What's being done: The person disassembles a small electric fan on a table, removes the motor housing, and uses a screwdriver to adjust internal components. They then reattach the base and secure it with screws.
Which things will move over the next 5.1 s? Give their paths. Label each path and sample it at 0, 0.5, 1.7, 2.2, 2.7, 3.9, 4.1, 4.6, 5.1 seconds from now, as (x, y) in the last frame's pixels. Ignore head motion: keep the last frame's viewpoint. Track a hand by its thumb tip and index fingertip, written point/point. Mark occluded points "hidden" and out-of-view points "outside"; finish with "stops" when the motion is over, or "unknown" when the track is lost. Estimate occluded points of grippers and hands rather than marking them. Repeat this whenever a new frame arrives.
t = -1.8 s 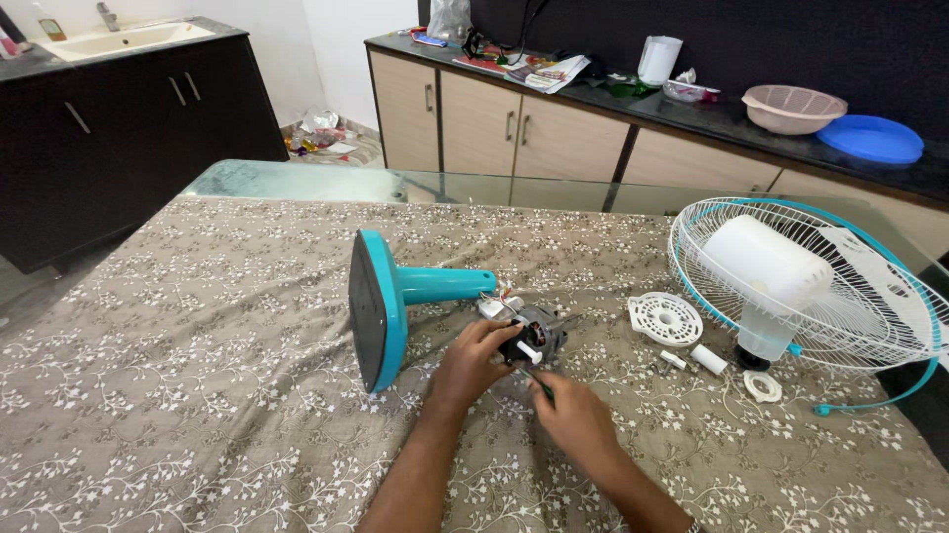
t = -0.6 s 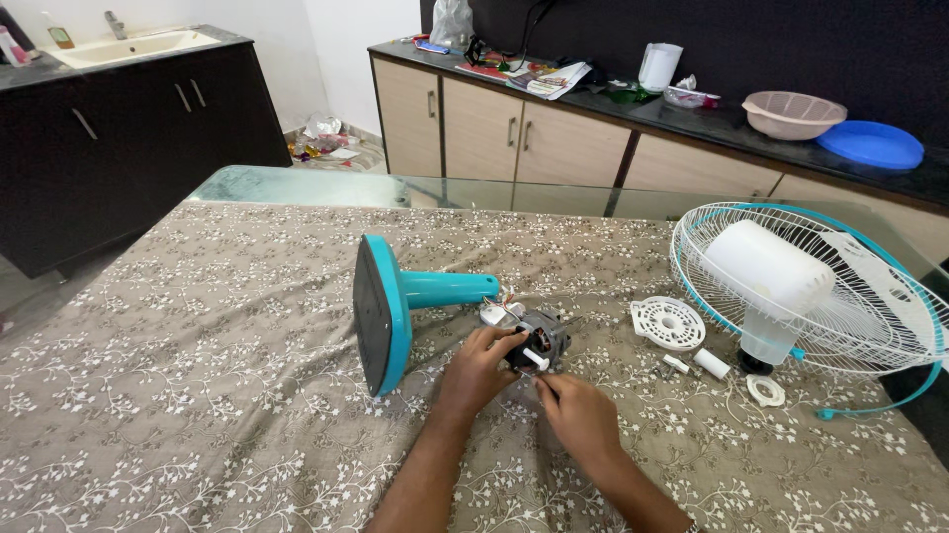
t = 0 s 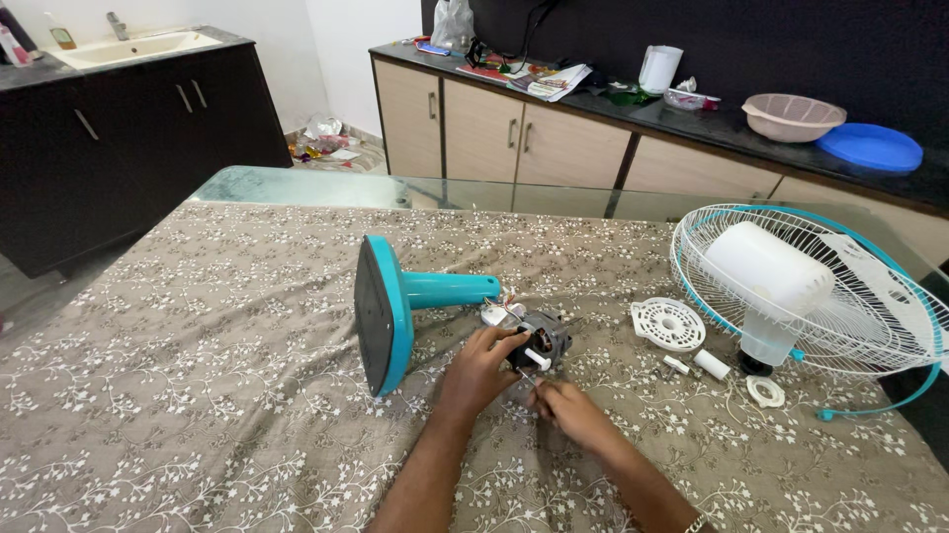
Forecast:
right hand: (540, 385)/(531, 406) (538, 391)/(540, 389) (529, 391)/(532, 389) (542, 391)/(531, 400) (542, 387)/(539, 399) (540, 386)/(541, 397) (539, 389)/(537, 379) (531, 394)/(534, 387) (539, 389)/(529, 387)

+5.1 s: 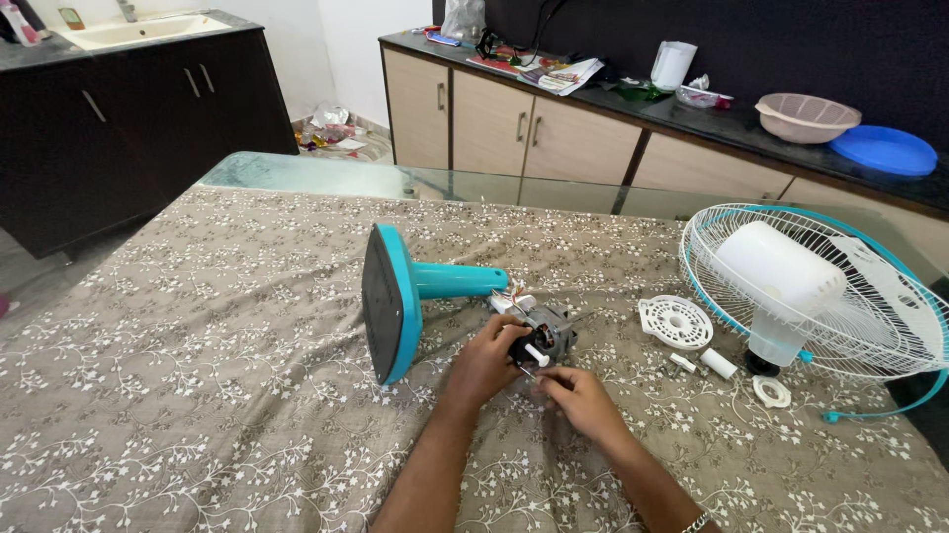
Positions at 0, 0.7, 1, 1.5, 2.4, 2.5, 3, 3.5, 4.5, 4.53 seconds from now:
right hand: (543, 381)/(533, 379) (543, 383)/(534, 382) (537, 379)/(529, 380) (541, 379)/(533, 377) (528, 368)/(531, 376) (528, 367)/(535, 372) (526, 372)/(533, 369) (529, 376)/(534, 370) (543, 380)/(527, 378) (543, 380)/(528, 378)

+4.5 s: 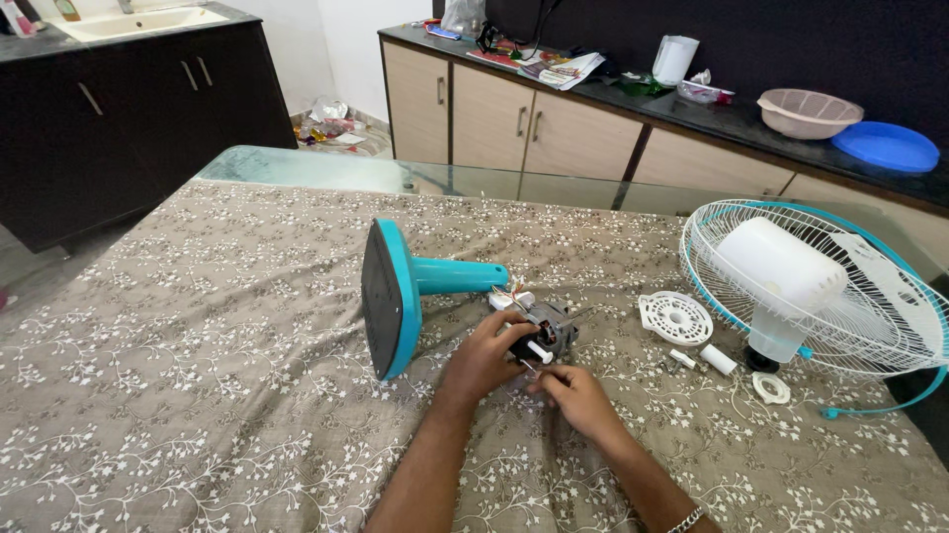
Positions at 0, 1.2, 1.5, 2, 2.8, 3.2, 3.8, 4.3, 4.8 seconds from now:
right hand: (544, 377)/(529, 375) (544, 376)/(539, 374) (541, 378)/(538, 369) (540, 379)/(542, 365) (545, 373)/(536, 375) (544, 377)/(542, 371) stops

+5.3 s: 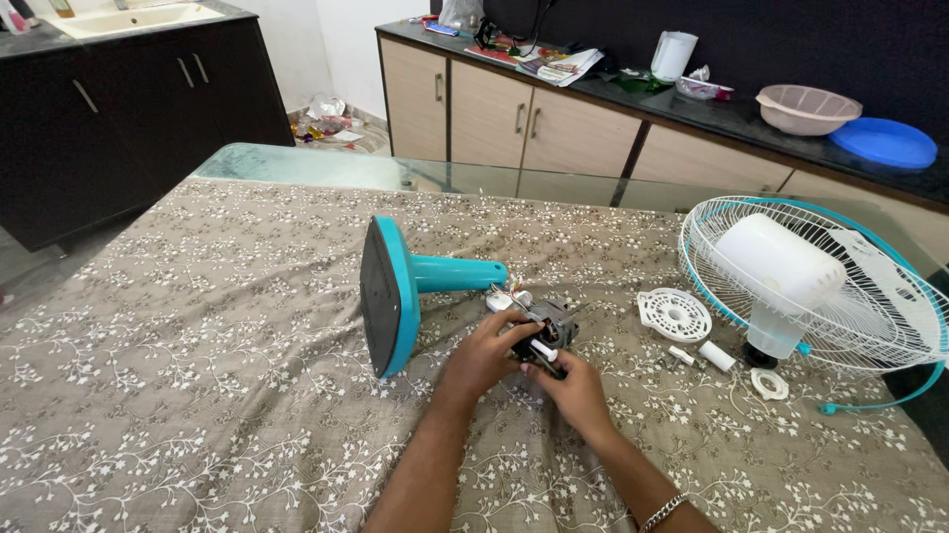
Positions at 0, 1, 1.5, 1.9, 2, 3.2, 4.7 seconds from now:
green-handled screwdriver: (550, 367) (548, 368) (548, 368) (555, 367) (550, 368) (552, 391) (555, 387)
left hand: (525, 367)/(538, 325) (529, 359)/(540, 327) (518, 359)/(510, 312) (504, 353)/(496, 326) (507, 356)/(507, 326) (513, 344)/(496, 330) (511, 335)/(503, 320)

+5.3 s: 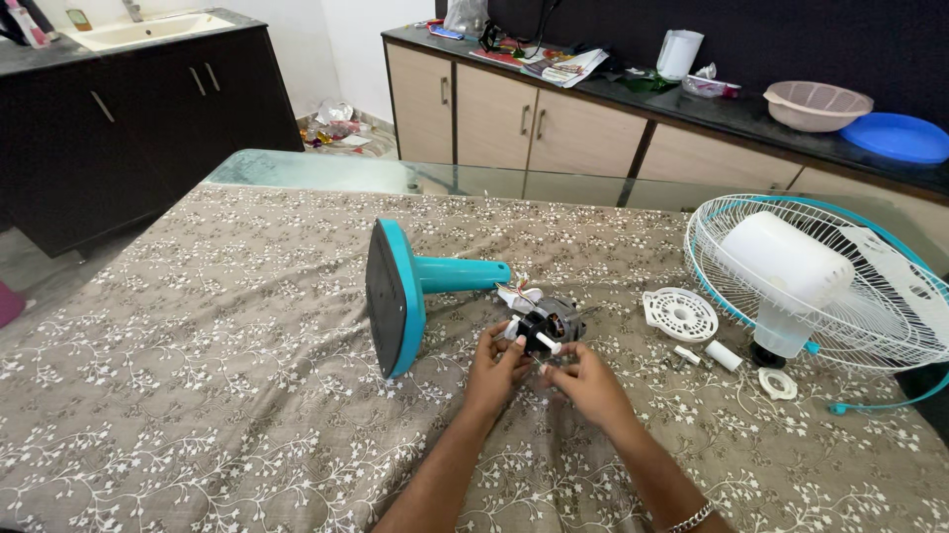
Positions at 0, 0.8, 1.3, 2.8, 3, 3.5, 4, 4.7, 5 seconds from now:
green-handled screwdriver: (558, 367) (562, 363) (565, 363) (559, 365) (561, 362) (551, 359) (551, 360) (550, 381) (538, 391)
right hand: (547, 368)/(552, 356) (549, 368)/(549, 361) (552, 364)/(555, 362) (544, 378)/(559, 353) (536, 366)/(543, 359) (534, 362)/(540, 358) (532, 360)/(534, 355) (529, 405)/(541, 386) (541, 398)/(535, 388)

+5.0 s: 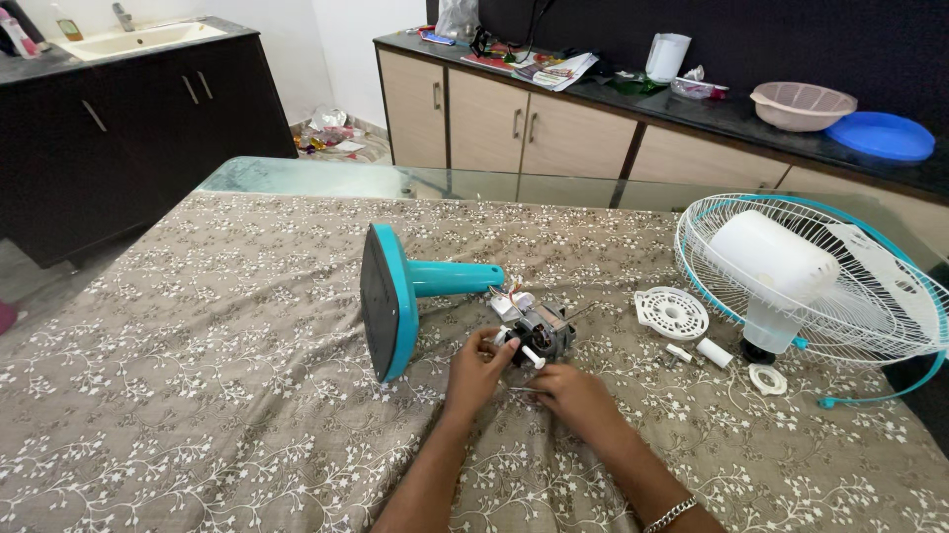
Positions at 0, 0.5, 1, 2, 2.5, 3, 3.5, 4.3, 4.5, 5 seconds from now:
green-handled screwdriver: (531, 391) (630, 365) (637, 354) (578, 362) (569, 370) (573, 370) (569, 363) (571, 361) (567, 365) (575, 365)
left hand: (514, 345)/(498, 334) (525, 368)/(510, 327) (510, 370)/(529, 332) (535, 375)/(518, 329) (528, 371)/(511, 323) (535, 373)/(533, 334) (533, 369)/(534, 331) (531, 371)/(536, 333) stops
right hand: (534, 398)/(528, 388) (629, 375)/(624, 364) (623, 356)/(628, 342) (556, 355)/(563, 367) (552, 373)/(548, 359) (552, 376)/(553, 361) (553, 368)/(549, 349) (552, 362)/(552, 361) (549, 376)/(555, 358) (548, 378)/(559, 355)

